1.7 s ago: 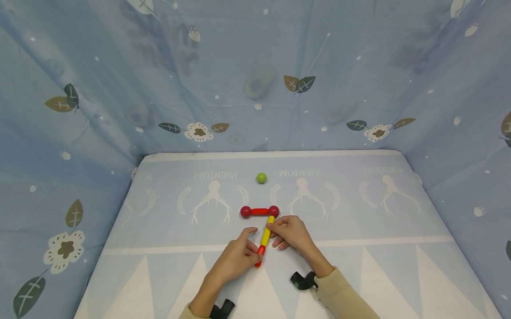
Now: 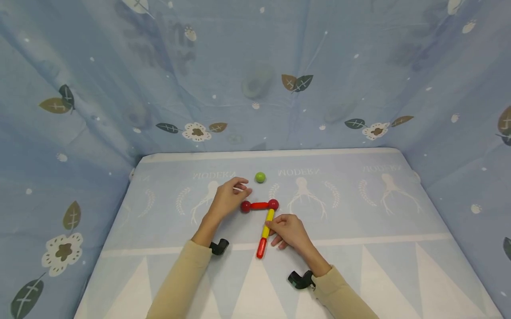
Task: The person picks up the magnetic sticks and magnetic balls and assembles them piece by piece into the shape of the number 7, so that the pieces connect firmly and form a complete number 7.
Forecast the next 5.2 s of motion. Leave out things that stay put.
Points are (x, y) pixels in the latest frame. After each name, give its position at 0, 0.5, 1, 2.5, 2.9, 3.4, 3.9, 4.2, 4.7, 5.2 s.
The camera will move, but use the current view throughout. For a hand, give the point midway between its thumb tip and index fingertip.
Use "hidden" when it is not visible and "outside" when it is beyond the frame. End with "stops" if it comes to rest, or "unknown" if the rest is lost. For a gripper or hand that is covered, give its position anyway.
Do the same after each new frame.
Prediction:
green magnetic ball: (260, 177) (260, 177) (260, 177) (247, 232) (251, 258) (253, 264) stops
left hand: (247, 187) (256, 177) (257, 177) (246, 234) (249, 261) (251, 268) (253, 268) (253, 269) (251, 242) (245, 206)

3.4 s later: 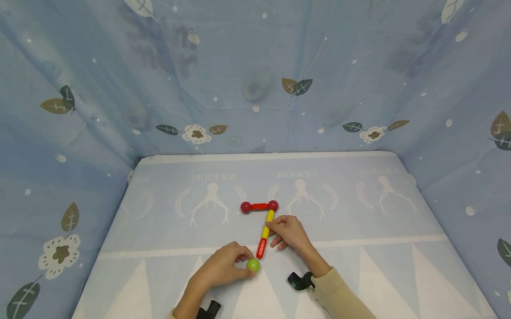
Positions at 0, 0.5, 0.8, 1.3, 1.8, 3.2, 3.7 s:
green magnetic ball: (253, 265) (255, 264) (256, 264) (255, 265) (255, 265) (259, 250) (259, 240)
red and yellow magnetic stick assembly with red balls: (268, 222) (268, 222) (268, 222) (269, 222) (268, 222) (270, 210) (269, 202)
left hand: (252, 270) (253, 270) (253, 270) (251, 243) (245, 208) (247, 195) (248, 189)
right hand: (265, 226) (265, 226) (265, 227) (265, 227) (265, 227) (266, 214) (266, 206)

